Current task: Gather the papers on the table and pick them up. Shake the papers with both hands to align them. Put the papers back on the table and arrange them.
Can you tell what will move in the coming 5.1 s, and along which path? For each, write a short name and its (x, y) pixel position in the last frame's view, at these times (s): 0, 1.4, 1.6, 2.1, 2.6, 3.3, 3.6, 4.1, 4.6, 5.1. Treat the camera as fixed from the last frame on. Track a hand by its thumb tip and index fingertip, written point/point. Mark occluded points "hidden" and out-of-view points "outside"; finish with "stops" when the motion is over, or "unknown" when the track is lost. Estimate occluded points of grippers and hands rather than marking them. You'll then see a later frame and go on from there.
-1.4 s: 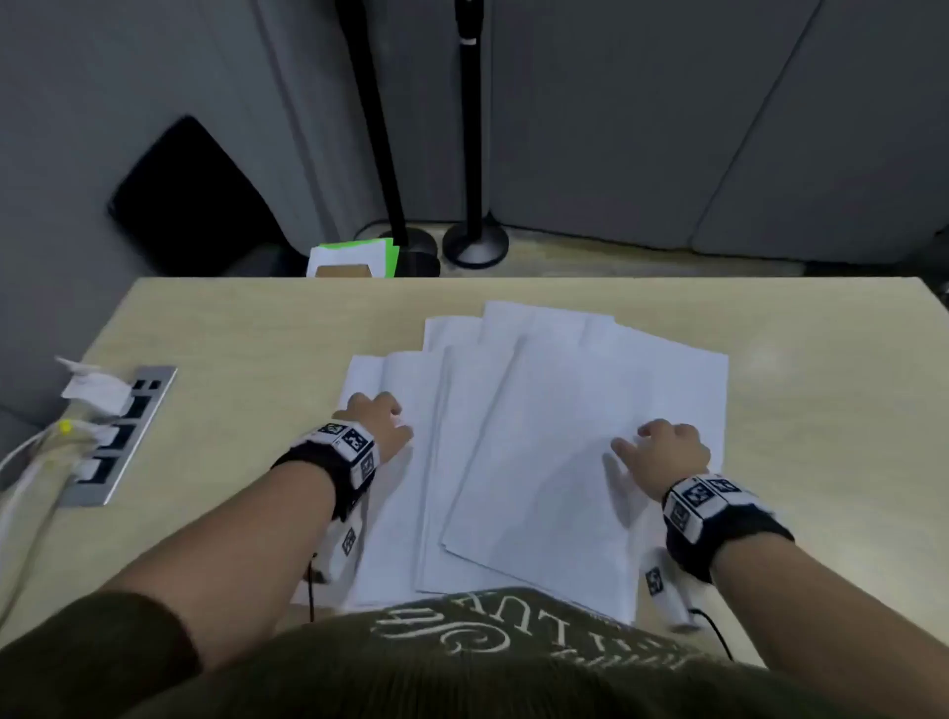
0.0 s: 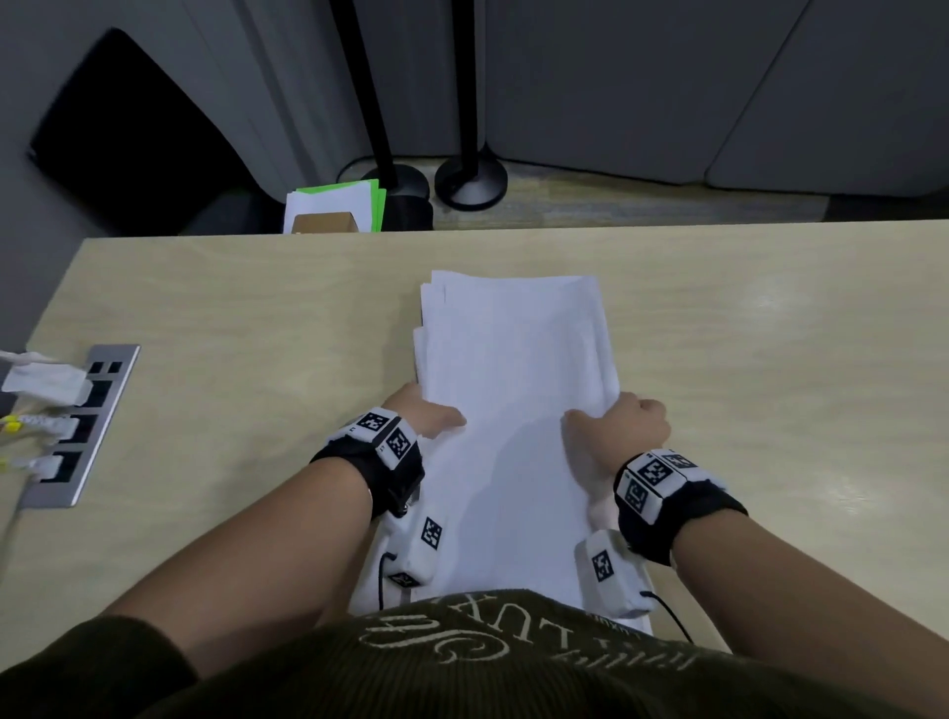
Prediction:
stack of white papers: (516, 430) (556, 280) (549, 317) (549, 305) (556, 266) (531, 315) (541, 313) (442, 244) (421, 328) (426, 383)
left hand: (461, 416)/(436, 405) (424, 249)/(417, 227) (456, 290)/(428, 255) (470, 299)/(451, 256) (448, 247)/(438, 259) (446, 297)/(421, 266) (433, 255)/(393, 206) (356, 266)/(359, 268) (357, 316)/(365, 340) (351, 359)/(355, 363)
right hand: (579, 413)/(618, 408) (707, 262)/(748, 223) (642, 292)/(689, 245) (644, 290)/(652, 269) (702, 243)/(717, 213) (621, 311)/(637, 274) (677, 262)/(734, 209) (601, 368)/(635, 335) (544, 464)/(537, 464) (552, 451)/(559, 463)

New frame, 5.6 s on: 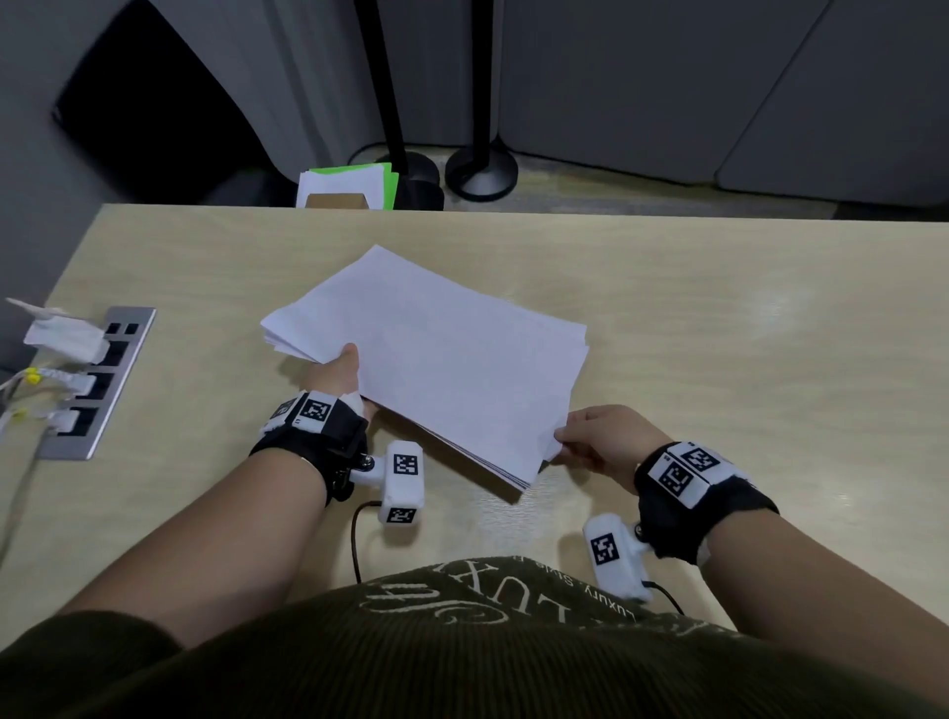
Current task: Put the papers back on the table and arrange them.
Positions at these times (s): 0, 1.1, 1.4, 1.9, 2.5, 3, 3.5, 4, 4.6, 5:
stack of white papers: (442, 360) (459, 354) (458, 356) (449, 353) (434, 352) (442, 353) (410, 363) (406, 358) (477, 361) (484, 369)
loose white paper sheet: hidden hidden hidden (574, 414) (652, 304) (768, 167) (543, 308) (508, 330) (540, 418) (530, 427)
left hand: (354, 344)/(361, 363) (559, 471)/(543, 383) (517, 471)/(527, 392) (504, 422)/(506, 424) (502, 429)/(498, 431) (482, 457)/(500, 448) (525, 447)/(511, 436) (415, 378)/(355, 359) (443, 386)/(456, 331) (416, 342)/(397, 352)
right hand: (561, 441)/(562, 442) (568, 442)/(575, 451) (608, 423)/(610, 428) (580, 397)/(591, 420) (792, 273)/(773, 294) (869, 179)/(850, 197) (622, 363)/(631, 383) (582, 376)/(631, 341) (576, 379)/(631, 367) (571, 372)/(620, 357)

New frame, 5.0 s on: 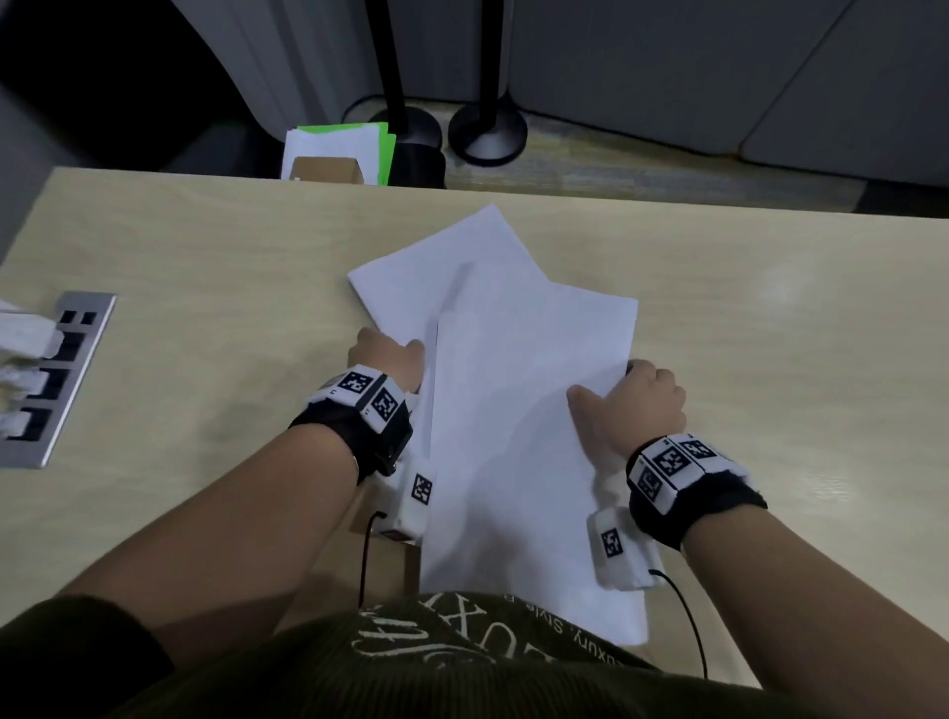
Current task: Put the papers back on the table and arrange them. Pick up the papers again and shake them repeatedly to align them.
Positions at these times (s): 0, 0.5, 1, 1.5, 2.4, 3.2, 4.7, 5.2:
stack of white papers: (482, 378) (496, 398) (498, 416) (494, 418) (521, 374) (573, 342) (568, 308) (552, 292)
left hand: (407, 346)/(386, 355) (412, 363)/(410, 380) (405, 385)/(405, 400) (442, 383)/(403, 367) (437, 314)/(428, 286) (424, 211)/(364, 145) (469, 282)/(458, 286) (436, 383)/(438, 380)
right hand: (579, 386)/(633, 369) (593, 383)/(605, 368) (613, 327)/(611, 324) (567, 387)/(589, 376) (617, 359)/(614, 334) (806, 294)/(930, 229) (705, 285)/(721, 266) (669, 309)/(672, 281)

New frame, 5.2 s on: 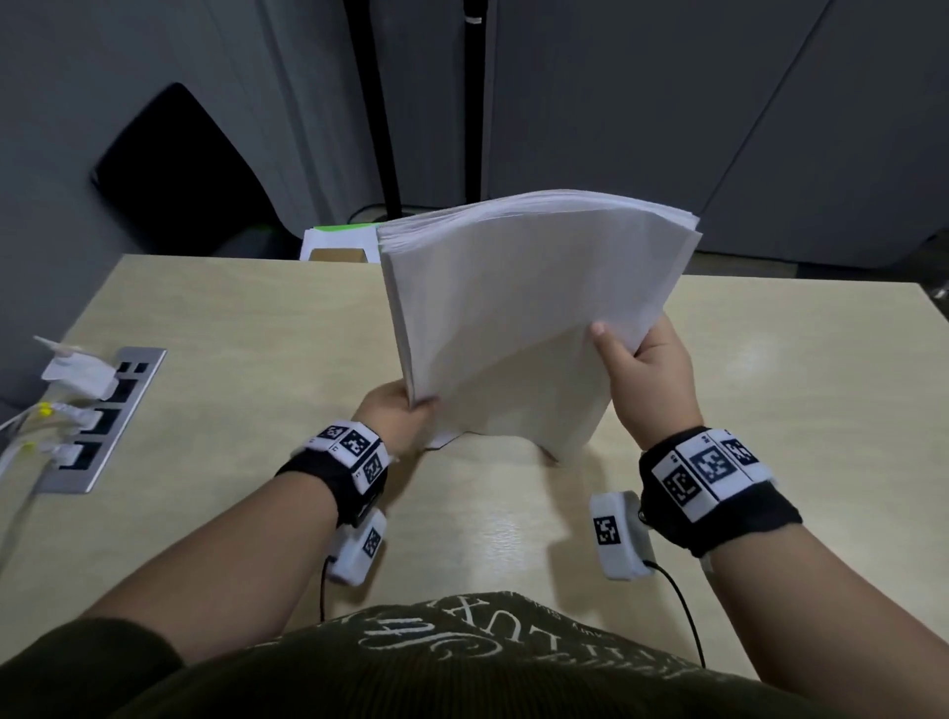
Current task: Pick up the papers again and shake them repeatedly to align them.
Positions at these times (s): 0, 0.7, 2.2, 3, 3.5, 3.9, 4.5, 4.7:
stack of white papers: (522, 319) (499, 389) (513, 360) (517, 381) (529, 281) (519, 334) (522, 307) (512, 324)
left hand: (437, 398)/(438, 399) (395, 331)/(401, 326) (382, 307)/(387, 299) (394, 376)/(395, 355) (384, 295)/(376, 275) (407, 357)/(401, 339) (409, 330)/(395, 308) (425, 349)/(409, 326)
right hand: (601, 320)/(601, 302) (595, 348)/(598, 334) (646, 339)/(647, 348) (623, 389)/(643, 369) (664, 333)/(680, 314) (618, 375)/(619, 361) (621, 338)/(629, 323) (603, 359)/(600, 336)

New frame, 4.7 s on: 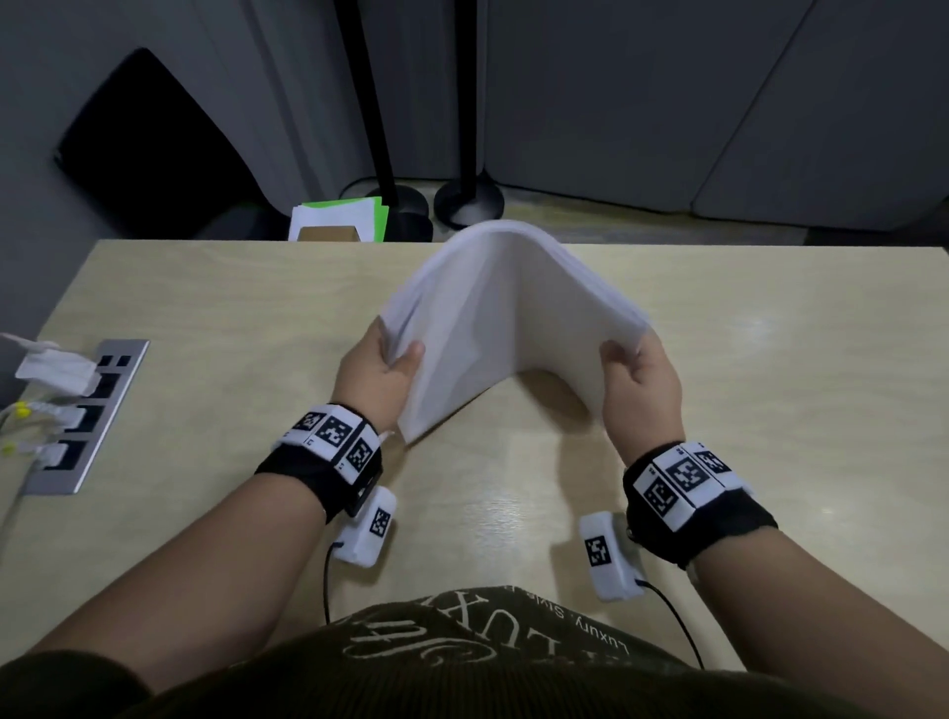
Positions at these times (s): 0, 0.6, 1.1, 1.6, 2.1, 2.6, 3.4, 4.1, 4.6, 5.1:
stack of white papers: (512, 307) (506, 295) (510, 317) (483, 318) (489, 315) (504, 338) (543, 307) (536, 312) (529, 311) (518, 286)
left hand: (419, 336)/(402, 311) (388, 305)/(368, 290) (416, 299)/(392, 310) (389, 352)/(372, 343) (366, 321)/(368, 315) (480, 267)/(497, 264) (472, 243)/(475, 185) (479, 237)/(480, 183) (465, 311)/(460, 298) (457, 307)/(452, 279)
right hand: (611, 342)/(607, 317) (644, 312)/(675, 296) (608, 317)/(600, 283) (604, 340)/(593, 325) (627, 325)/(661, 293) (570, 312)/(535, 262) (646, 263)/(688, 171) (668, 234)/(676, 176) (601, 293)/(603, 290) (586, 304)/(598, 275)

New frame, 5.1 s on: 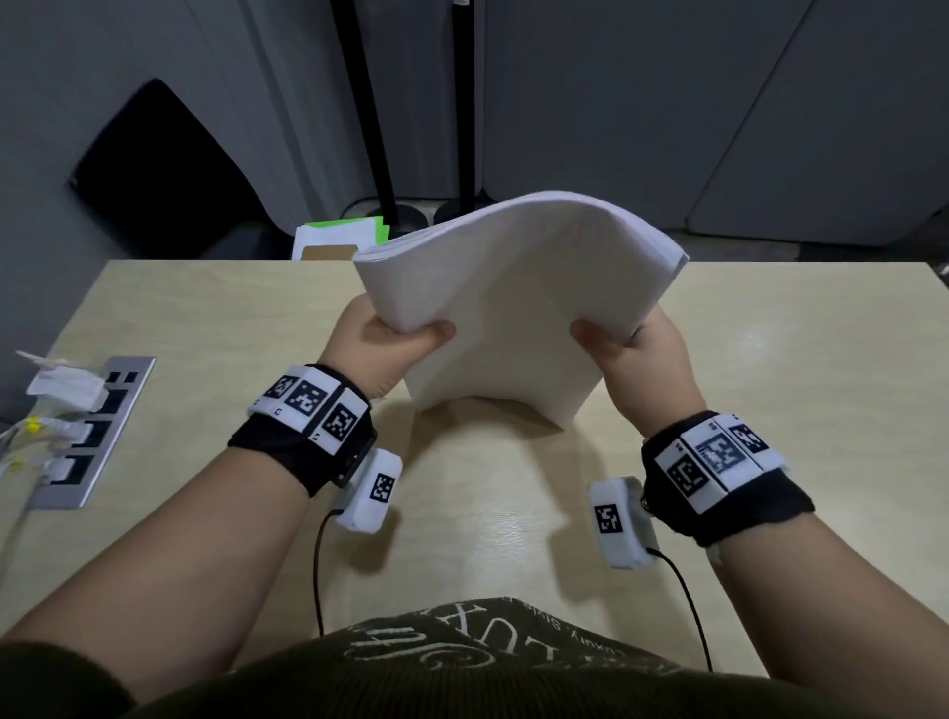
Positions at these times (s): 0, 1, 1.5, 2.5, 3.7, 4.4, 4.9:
stack of white papers: (512, 304) (511, 279) (480, 346) (519, 311) (514, 312) (504, 352) (500, 343)
left hand: (454, 324)/(449, 298) (444, 315)/(433, 307) (402, 312)/(432, 317) (409, 306)/(396, 292) (396, 322)/(376, 303) (473, 325)/(473, 237) (429, 283)/(451, 288)
right hand: (577, 320)/(588, 293) (601, 304)/(605, 272) (609, 297)/(672, 215) (620, 332)/(624, 318) (647, 331)/(658, 309) (610, 316)/(590, 292) (600, 296)/(606, 284)

